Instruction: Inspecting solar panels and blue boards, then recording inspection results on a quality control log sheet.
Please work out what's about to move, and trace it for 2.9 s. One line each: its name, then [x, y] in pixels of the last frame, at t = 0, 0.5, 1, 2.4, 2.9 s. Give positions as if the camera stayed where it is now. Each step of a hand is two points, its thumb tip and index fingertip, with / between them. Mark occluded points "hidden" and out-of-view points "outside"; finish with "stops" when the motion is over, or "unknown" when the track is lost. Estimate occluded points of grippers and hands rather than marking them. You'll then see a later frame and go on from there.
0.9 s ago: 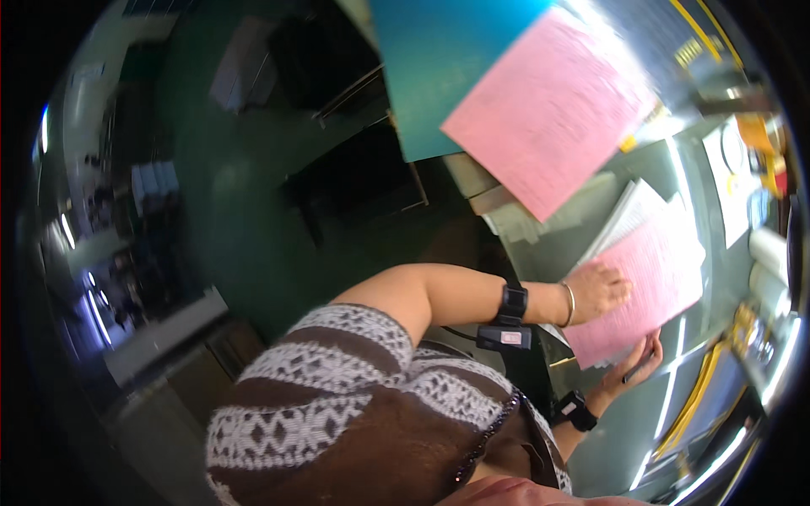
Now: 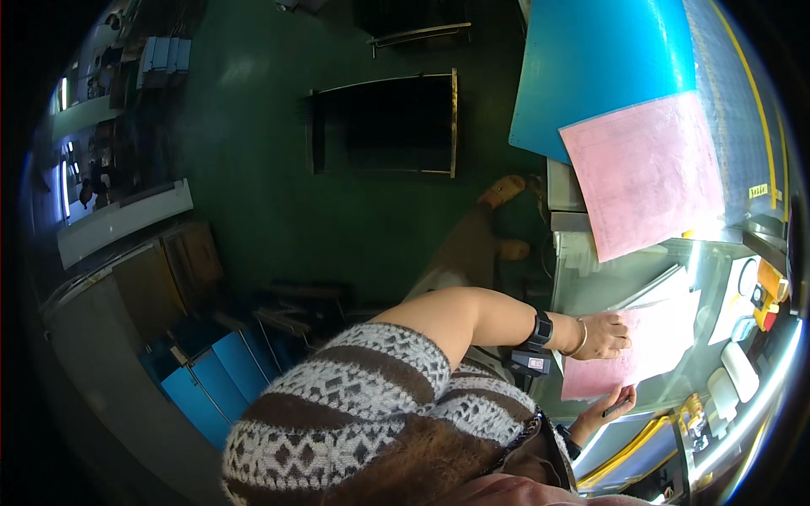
pink form in clear plastic sleeve: [629, 345] [626, 344] [626, 344] [638, 349] [645, 358]
black pen: [616, 405] [612, 405] [612, 406] [618, 395] [611, 373]
left hand: [604, 357]/[614, 352] [601, 358]/[612, 352] [599, 357]/[611, 351] [617, 361]/[624, 355] [635, 356]/[666, 365]
right hand: [622, 388]/[629, 387] [619, 387]/[628, 386] [620, 387]/[628, 385] [632, 377]/[639, 377] [619, 353]/[630, 361]

